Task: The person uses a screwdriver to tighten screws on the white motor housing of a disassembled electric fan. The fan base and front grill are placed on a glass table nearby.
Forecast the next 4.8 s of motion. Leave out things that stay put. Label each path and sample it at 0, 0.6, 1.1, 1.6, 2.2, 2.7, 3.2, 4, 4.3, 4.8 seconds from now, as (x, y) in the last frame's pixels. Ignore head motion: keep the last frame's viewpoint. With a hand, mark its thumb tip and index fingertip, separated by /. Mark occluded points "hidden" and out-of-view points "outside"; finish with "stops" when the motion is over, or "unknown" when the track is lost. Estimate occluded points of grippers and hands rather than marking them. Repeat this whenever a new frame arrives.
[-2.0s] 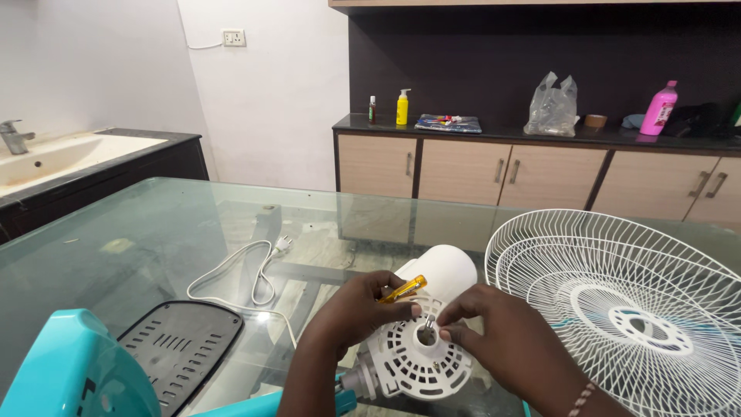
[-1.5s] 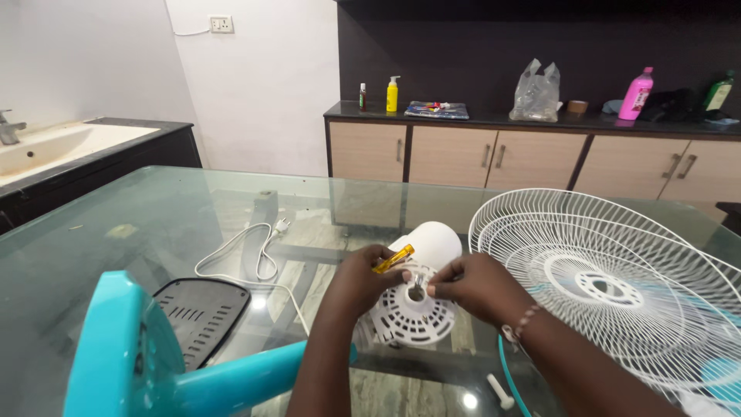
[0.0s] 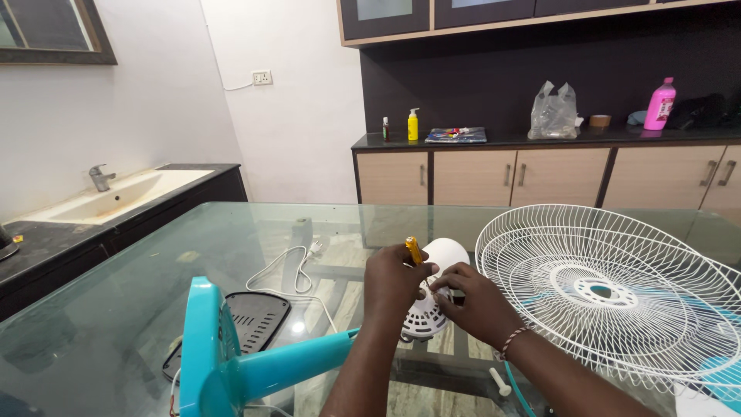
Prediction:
yellow-handled screwdriver: (417, 256) (421, 258) (418, 257) (425, 264) stops
left hand: (435, 267)/(422, 257) (436, 270)/(425, 257) (436, 267)/(425, 257) (442, 294)/(420, 273) (439, 302)/(424, 287) stops
right hand: (438, 304)/(435, 291) (442, 302)/(436, 286) (424, 257)/(409, 237) (425, 263)/(409, 241) (421, 264)/(410, 242) (420, 252)/(409, 241) (418, 251)/(408, 238) (420, 258)/(408, 238) (419, 253)/(405, 232) (421, 259)/(412, 244)

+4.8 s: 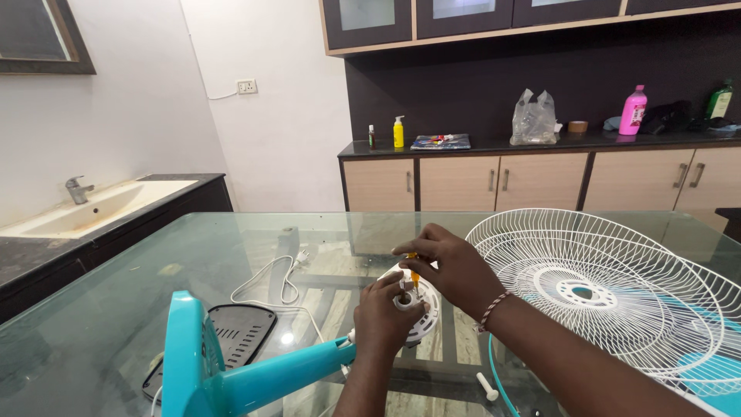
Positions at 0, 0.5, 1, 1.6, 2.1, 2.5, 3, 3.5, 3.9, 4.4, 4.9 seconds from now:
left hand: (426, 307)/(409, 292) (426, 308)/(408, 294) (426, 309)/(407, 297) (426, 310)/(407, 296) (421, 306)/(405, 297) (424, 309)/(406, 295) (426, 342)/(391, 290) stops
right hand: (406, 267)/(397, 252) (402, 258)/(395, 237) (396, 269)/(375, 241) (406, 270)/(393, 247) (396, 272)/(377, 240) (397, 263)/(388, 248) (395, 265)/(387, 245) (413, 279)/(404, 255) (412, 285)/(405, 264) (405, 287)/(396, 261) (405, 285)/(399, 262)

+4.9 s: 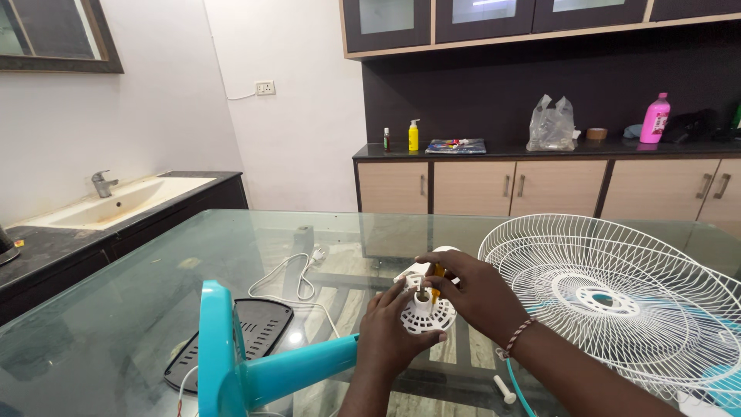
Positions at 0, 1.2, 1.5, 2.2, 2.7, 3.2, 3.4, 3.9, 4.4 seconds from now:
yellow-handled screwdriver: (438, 284) (434, 283) (431, 293) (441, 287) (468, 357) (447, 390) stops
left hand: (443, 343)/(413, 293) (443, 340)/(412, 291) (442, 340)/(412, 288) (442, 341)/(412, 291) (419, 356)/(391, 307) (427, 392)/(429, 383) (424, 401)/(425, 389) (414, 396)/(420, 384) (417, 395)/(427, 382)
right hand: (425, 283)/(419, 261) (420, 290)/(429, 273) (419, 275)/(429, 275) (429, 279)/(439, 270) (488, 340)/(487, 352) (453, 386)/(464, 390) (450, 384)/(459, 387) (447, 398)/(446, 377) (449, 398)/(448, 384)

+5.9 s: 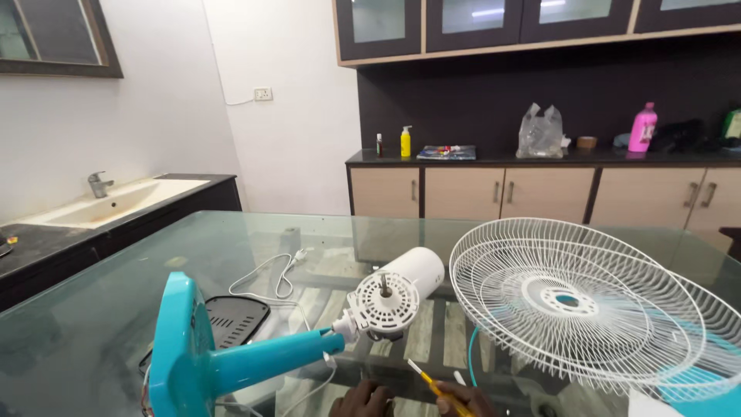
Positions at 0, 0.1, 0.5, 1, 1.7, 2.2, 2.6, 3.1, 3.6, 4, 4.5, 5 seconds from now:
yellow-handled screwdriver: hidden hidden (533, 316) (527, 326) (463, 288) (393, 282) (388, 287) (386, 287) (385, 283) (388, 288) (388, 288) (405, 269)
left hand: (396, 398)/(397, 389) (416, 399)/(418, 389) (492, 405)/(488, 405) (490, 404)/(485, 403) (358, 324)/(361, 315) (362, 301)/(365, 288) (365, 303)/(369, 298) (363, 306)/(367, 305) (374, 310)/(371, 302) (374, 315)/(364, 304) stops

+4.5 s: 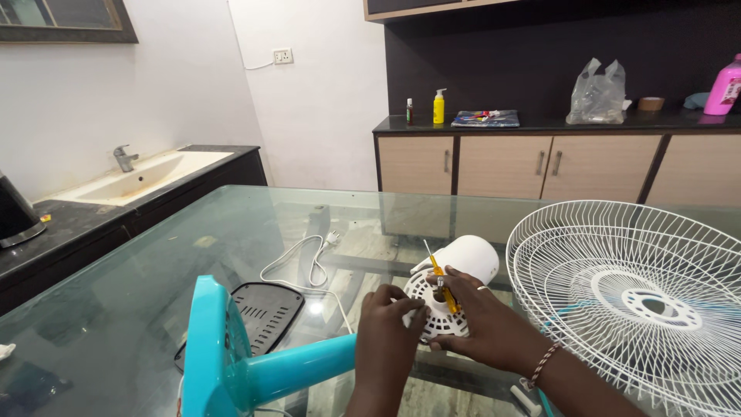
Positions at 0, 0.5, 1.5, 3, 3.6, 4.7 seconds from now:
yellow-handled screwdriver: (442, 281) (465, 261) (426, 274) (427, 274) (422, 275) (418, 279)
right hand: (434, 347)/(432, 275) (459, 288)/(452, 255) (417, 278)/(423, 264) (416, 283)/(418, 251) (414, 282)/(414, 253) (422, 284)/(396, 250)

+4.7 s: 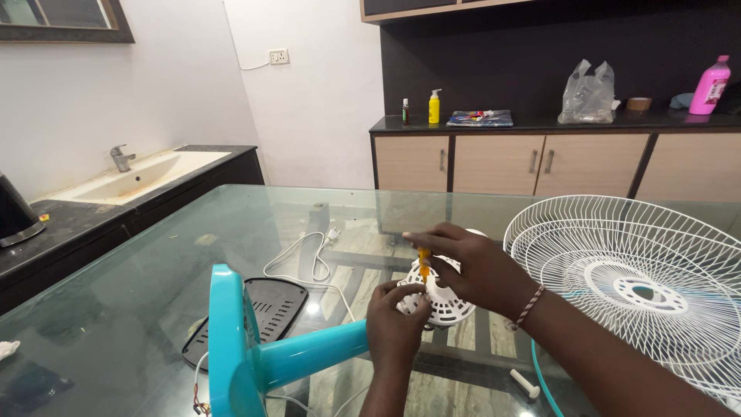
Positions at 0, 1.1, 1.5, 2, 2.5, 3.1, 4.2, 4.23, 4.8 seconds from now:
right hand: (428, 269)/(404, 236) (434, 264)/(411, 232) (435, 271)/(412, 240) (429, 270)/(408, 244) (430, 273)/(408, 247) (430, 271)/(410, 247) (429, 268)/(423, 248) (429, 268)/(424, 249) (430, 269)/(423, 255)

